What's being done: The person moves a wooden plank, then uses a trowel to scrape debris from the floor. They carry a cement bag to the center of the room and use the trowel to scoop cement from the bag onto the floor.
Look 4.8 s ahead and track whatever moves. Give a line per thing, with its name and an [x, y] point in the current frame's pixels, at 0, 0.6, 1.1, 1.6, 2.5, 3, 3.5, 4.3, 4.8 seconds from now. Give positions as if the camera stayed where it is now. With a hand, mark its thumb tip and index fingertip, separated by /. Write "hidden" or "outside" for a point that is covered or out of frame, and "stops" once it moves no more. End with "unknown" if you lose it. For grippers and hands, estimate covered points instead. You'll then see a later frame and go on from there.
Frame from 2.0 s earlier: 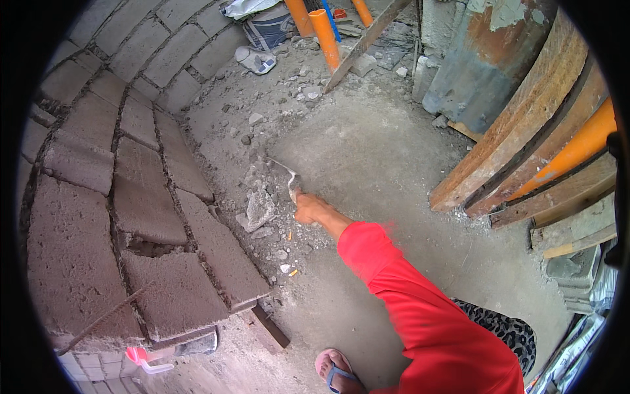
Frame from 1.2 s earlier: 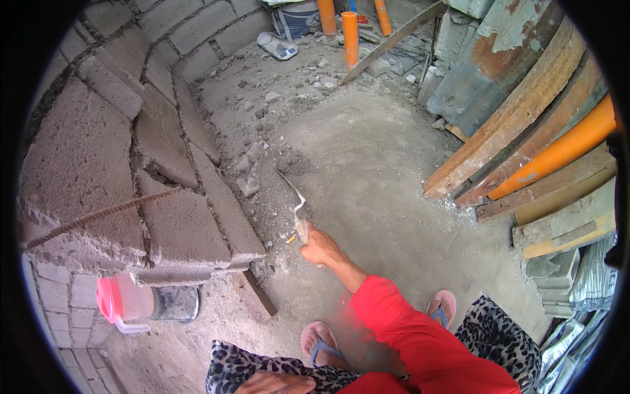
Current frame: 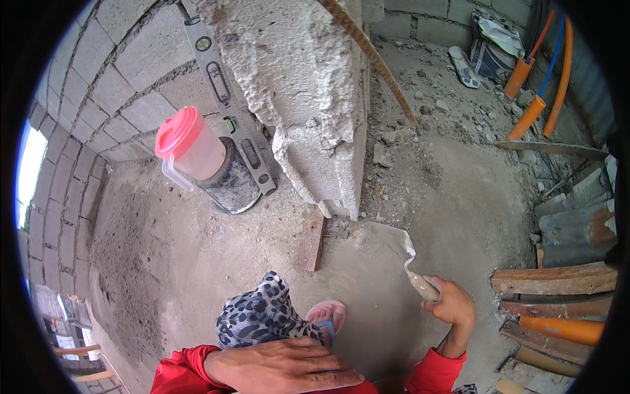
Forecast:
metal trowel with wooden handle: [408, 262] [236, 247] [250, 218] [226, 226] hidden hidden hidden hidden hidden
left hand: outside/[357, 382] outside outside outside/[371, 372] [402, 366]/[404, 342] outside outside/[530, 390] unknown
right hand: [425, 306]/[427, 278] [297, 242]/[292, 222] [297, 188]/[301, 180] [397, 298]/[390, 272] [352, 380]/[347, 371] outside unknown

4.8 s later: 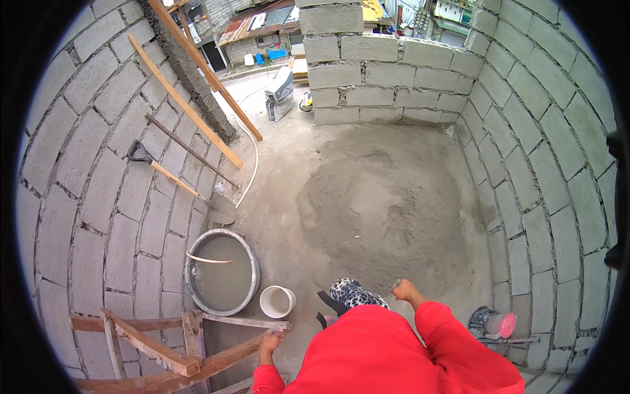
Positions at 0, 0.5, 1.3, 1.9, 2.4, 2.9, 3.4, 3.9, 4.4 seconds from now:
left hand: [281, 331]/[282, 333] [247, 256]/[248, 258] [200, 107]/[200, 110] [203, 61]/[197, 65] [195, 63]/[191, 66] [187, 74]/[182, 79] [224, 108]/[224, 112] [261, 67]/[262, 69] [275, 57]/[273, 58]
right hand: [392, 293]/[394, 292] [348, 209]/[356, 210] [314, 135]/[315, 137] [300, 61]/[302, 64] [300, 93]/[303, 96] [277, 74]/[280, 77] [294, 85]/[297, 88] [284, 99]/[284, 102] [248, 96]/[245, 101]

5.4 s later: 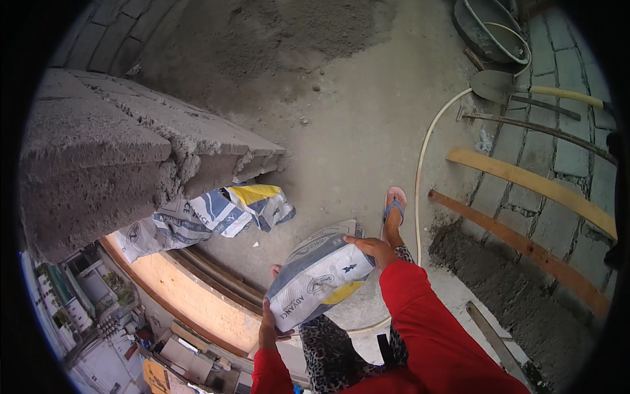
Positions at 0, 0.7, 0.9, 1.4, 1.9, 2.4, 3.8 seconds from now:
white, blue and yellow Advance cement bag: [319, 278] [319, 273] [318, 276] [342, 193] [353, 158] [353, 158] [346, 168]
left hand: [264, 299]/[283, 310] [270, 309]/[283, 312] [275, 319]/[270, 315] [318, 151]/[310, 161] [364, 246]/[350, 235] [316, 239]/[308, 242] [290, 128]/[294, 141]
right hand: [349, 234]/[352, 248] [349, 244]/[362, 256] [358, 253]/[367, 264] [419, 196]/[408, 200] [451, 255]/[447, 256] [411, 289]/[410, 293] [398, 184]/[386, 182]

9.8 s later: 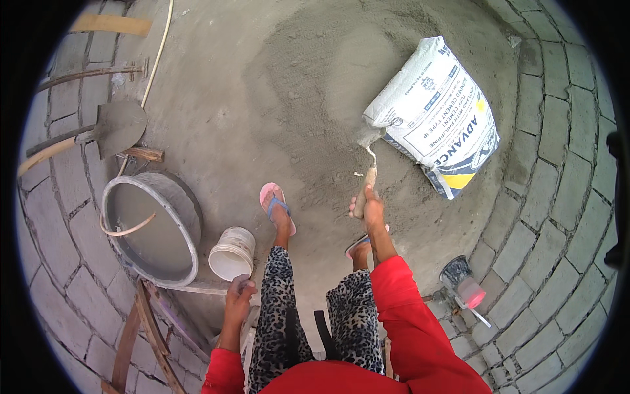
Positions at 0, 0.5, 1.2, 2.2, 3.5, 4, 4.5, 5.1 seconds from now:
metal trowel with wooden handle: [372, 155] [353, 162] [347, 154] [402, 135] [433, 131] [448, 112] [450, 79] [441, 65]
left hand: [254, 281]/[251, 275] [371, 174]/[361, 177] [364, 169]/[357, 177] [417, 153]/[412, 162] [457, 140]/[452, 151] [468, 122]/[466, 132] [474, 93]/[472, 103] [464, 70]/[462, 79]
right hand: [369, 183]/[364, 189] [352, 197]/[350, 197] [349, 195]/[352, 190] [427, 180]/[412, 188] [471, 155]/[465, 169] [487, 131]/[482, 142] [488, 101]/[486, 108] [478, 75]/[475, 79]

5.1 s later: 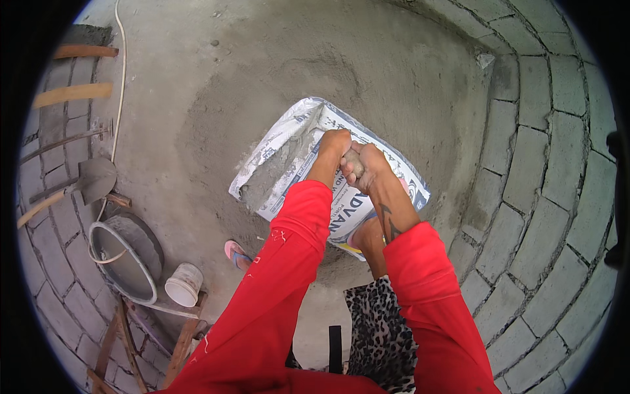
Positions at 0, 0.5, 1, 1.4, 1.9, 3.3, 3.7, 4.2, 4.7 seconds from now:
metal trowel with wooden handle: [320, 133] [327, 125] [329, 152] [322, 133] [319, 121] [320, 119] [315, 114] [313, 111] [333, 103]
left hand: [344, 136]/[347, 146] [355, 128]/[358, 140] [280, 246]/[279, 244] [235, 280]/[234, 278] [248, 293]/[250, 288] [248, 306]/[251, 303] [248, 306]/[251, 304] [253, 305]/[254, 303] [245, 310]/[247, 308]
right hand: [354, 145]/[344, 153] [365, 141]/[356, 150] [347, 184]/[337, 201] [336, 156]/[333, 180] [326, 149]/[328, 173] [340, 121]/[338, 138] [336, 131]/[345, 132] [336, 114]/[342, 120] [359, 126]/[364, 148]

